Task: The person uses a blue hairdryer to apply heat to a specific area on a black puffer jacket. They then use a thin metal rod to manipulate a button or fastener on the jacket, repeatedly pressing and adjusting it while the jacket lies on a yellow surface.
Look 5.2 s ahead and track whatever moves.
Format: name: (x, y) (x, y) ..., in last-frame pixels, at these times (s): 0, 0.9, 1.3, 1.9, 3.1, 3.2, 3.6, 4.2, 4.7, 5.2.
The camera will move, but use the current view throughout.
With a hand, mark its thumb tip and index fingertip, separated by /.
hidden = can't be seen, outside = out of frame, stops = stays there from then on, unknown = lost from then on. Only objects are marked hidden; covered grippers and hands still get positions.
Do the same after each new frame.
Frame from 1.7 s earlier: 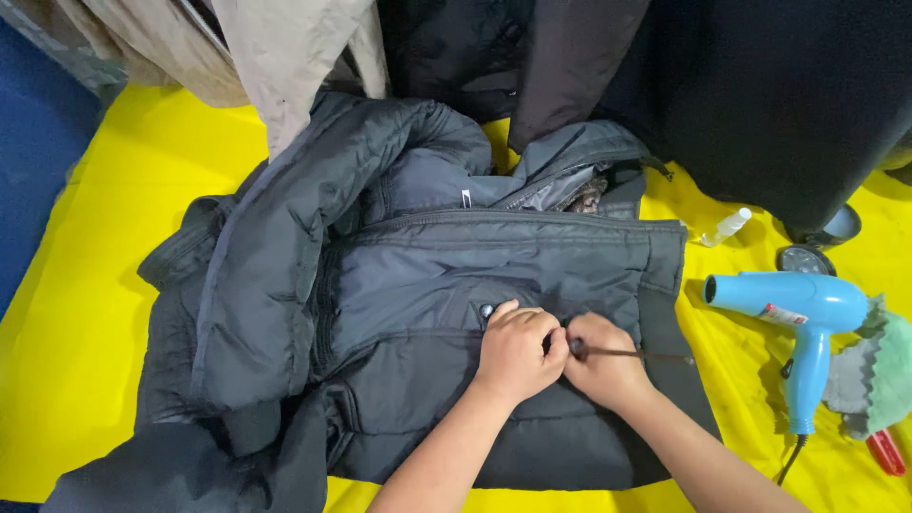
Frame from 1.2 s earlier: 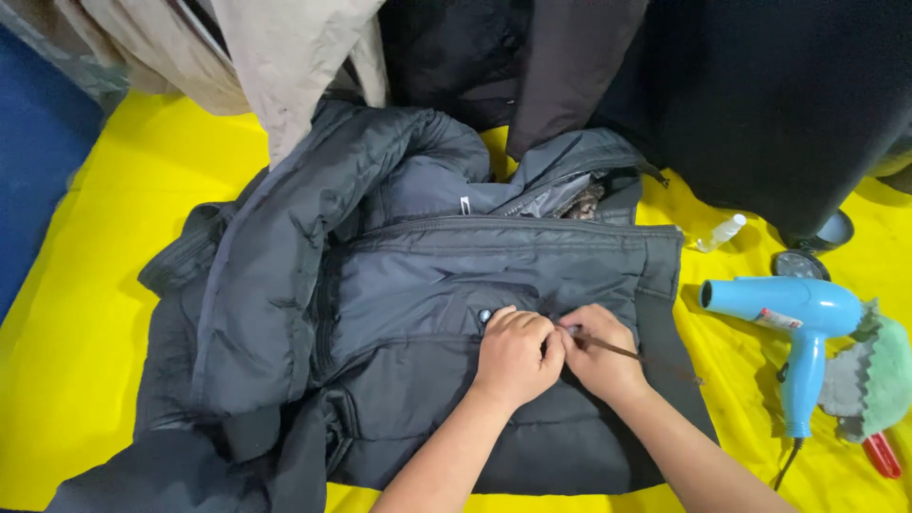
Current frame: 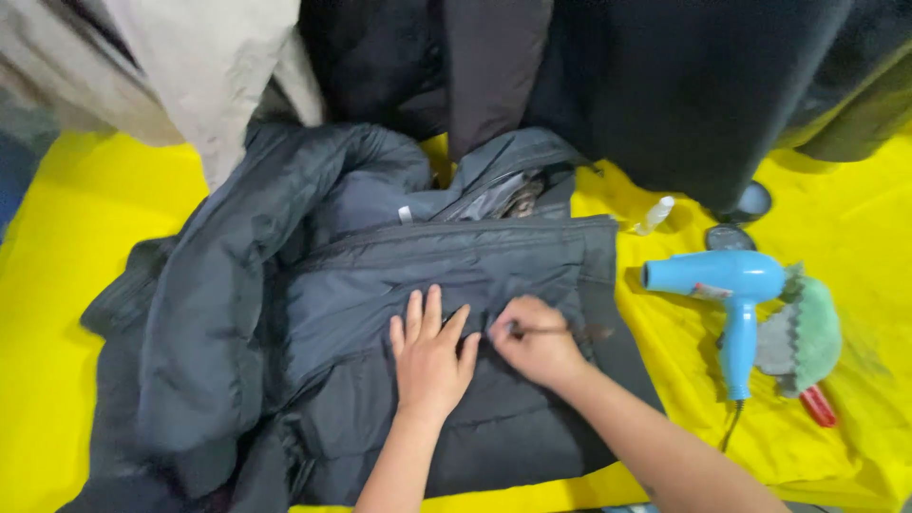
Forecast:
thin metal rod with grey wad: (556, 331) (555, 312) (532, 335) (528, 301) (527, 260) (530, 264) (533, 299) (539, 354) (522, 311) (525, 306)
left hand: (475, 335)/(464, 308) (464, 337)/(469, 323) (467, 338)/(471, 325) (461, 336)/(465, 330) stops
right hand: (497, 328)/(498, 328) (496, 302)/(500, 302) (485, 348)/(490, 349) (473, 334)/(472, 329) (470, 306)/(470, 308) (473, 292)/(471, 295) (485, 337)/(484, 340) (483, 331)/(482, 325) (475, 315)/(479, 313) (467, 304)/(470, 305)

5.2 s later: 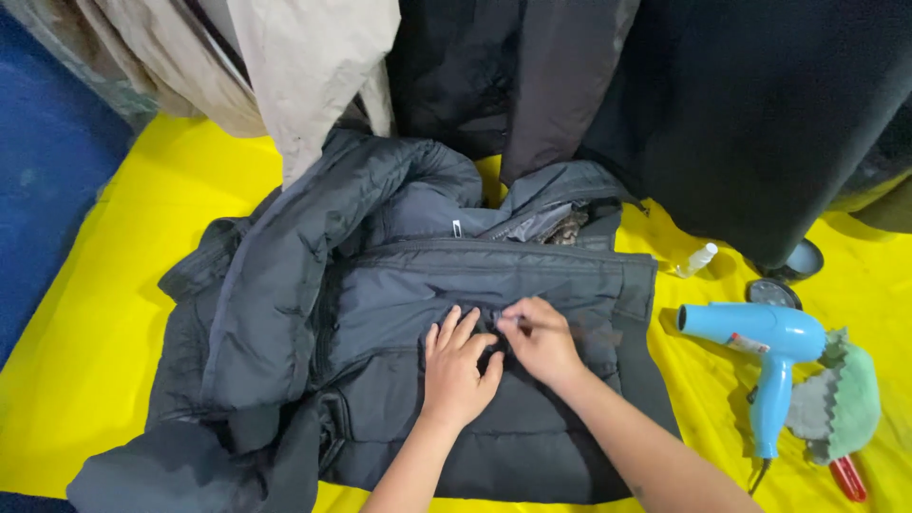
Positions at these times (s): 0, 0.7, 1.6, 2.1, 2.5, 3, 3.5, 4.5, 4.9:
thin metal rod with grey wad: (559, 329) (548, 327) (556, 346) (557, 346) (553, 351) (547, 335) (546, 329) (560, 299) (556, 338)
left hand: (497, 355)/(496, 342) (493, 353)/(493, 352) (494, 357)/(492, 353) (472, 322)/(473, 312) (474, 332)/(477, 296) (475, 333)/(479, 295) (474, 334)/(475, 298) (467, 341)/(471, 322) (468, 341)/(468, 321)
right hand: (503, 319)/(506, 320) (498, 325)/(506, 334) (512, 322)/(512, 306) (508, 346)/(508, 334) (491, 337)/(491, 331) (491, 315)/(496, 311) (495, 316)/(495, 316) (500, 332)/(496, 338) (503, 354)/(505, 357)

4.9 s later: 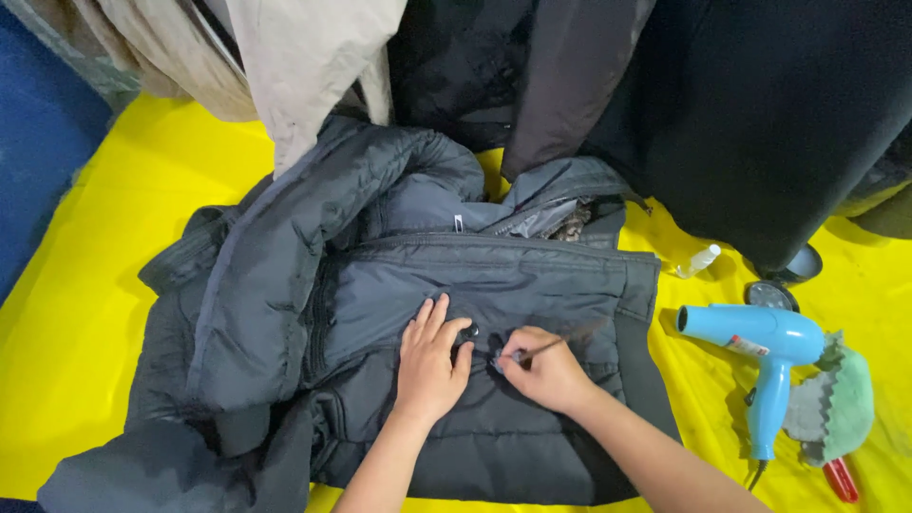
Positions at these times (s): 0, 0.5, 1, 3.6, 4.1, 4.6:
thin metal rod with grey wad: (559, 341) (547, 344) (539, 337) (596, 392) (597, 390) (584, 390)
right hand: (504, 356)/(506, 359) (499, 346)/(501, 349) (483, 330)/(488, 334) (528, 348)/(535, 343) (527, 346)/(534, 344) (548, 349)/(534, 336)

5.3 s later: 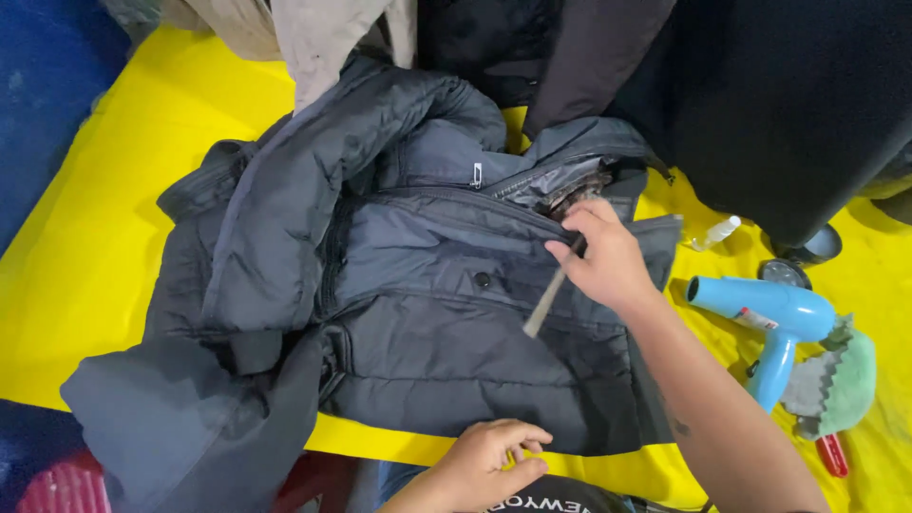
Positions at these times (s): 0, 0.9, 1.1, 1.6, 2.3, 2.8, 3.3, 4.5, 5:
black puffer jacket: (413, 261) (374, 279) (378, 279) (391, 276) (406, 268) (401, 273) (397, 288) (395, 294) (397, 296)
thin metal rod with grey wad: (550, 292) (564, 351) (550, 358) (598, 349) (594, 437) (606, 460) hidden (544, 424) (561, 418)
left hand: (541, 456)/(549, 437) (201, 290)/(137, 275) (193, 323)/(156, 338) (247, 263)/(190, 259) (375, 387)/(355, 346) (297, 440)/(253, 407) (180, 417)/(183, 393) (335, 452)/(332, 462) unknown
right hand: (550, 246)/(563, 227) (557, 301)/(568, 267) (536, 313)/(547, 279) (589, 315)/(615, 279) (572, 402)/(600, 351) (593, 383)/(598, 383) (620, 482)/(627, 467) (552, 397)/(540, 360) (554, 384)/(549, 351)

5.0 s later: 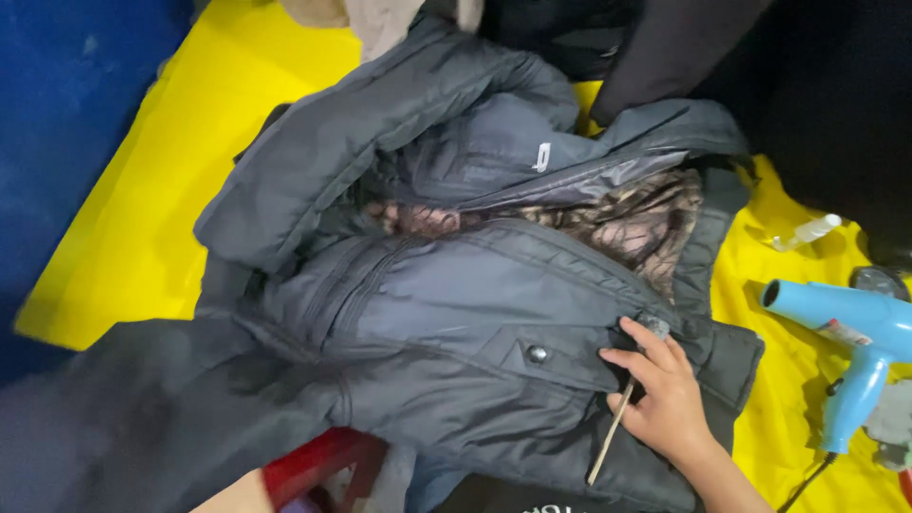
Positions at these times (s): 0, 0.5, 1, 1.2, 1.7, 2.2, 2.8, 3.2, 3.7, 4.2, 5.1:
black puffer jacket: (449, 285) (455, 257) (460, 258) (461, 263) (454, 266) (462, 266) (454, 258) (406, 257) (415, 256) stops
thin metal rod with grey wad: (613, 425) (619, 427) (625, 429) (629, 429) (629, 441) (685, 464) (706, 445) (596, 386) (702, 405) (600, 374) (600, 376)
right hand: (608, 388)/(604, 353) (613, 399)/(611, 356) (625, 397)/(618, 356) (630, 396)/(621, 357) (613, 402)/(611, 358) (651, 387)/(637, 362) (690, 350)/(673, 324) (613, 327)/(595, 317) (678, 325)/(670, 316) (595, 328)/(591, 304) (594, 331)/(595, 309)

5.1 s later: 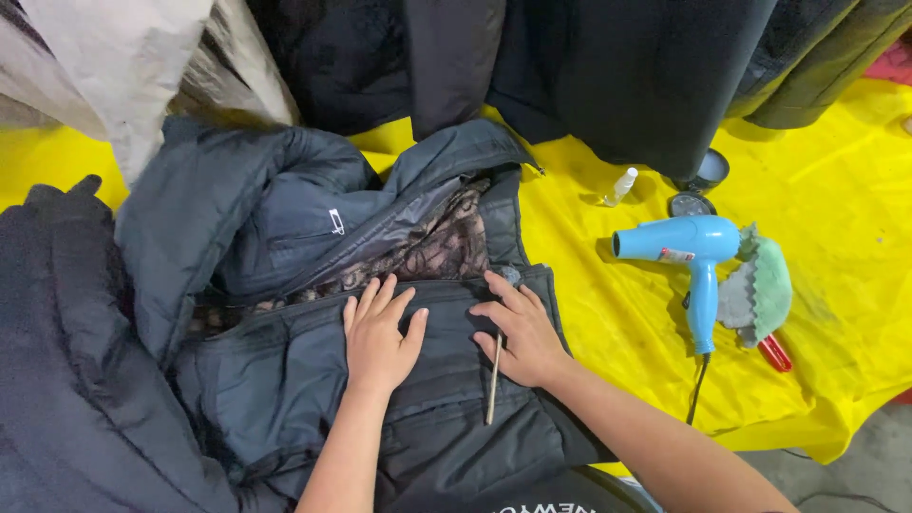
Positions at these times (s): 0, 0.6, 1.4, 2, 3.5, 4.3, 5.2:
thin metal rod with grey wad: (496, 370) (496, 374) (495, 374) (495, 374) (543, 387) (557, 370) (541, 372)
left hand: (425, 310)/(414, 292) (418, 311)/(412, 296) (421, 316)/(411, 301) (426, 313)/(415, 298) (512, 336)/(513, 317) (517, 337)/(517, 310) (509, 342)/(508, 315)
right hand: (476, 334)/(472, 313) (478, 336)/(473, 316) (478, 340)/(474, 319) (478, 339)/(475, 318) (514, 327)/(512, 322) (525, 311)/(521, 309) (513, 321)/(510, 316)

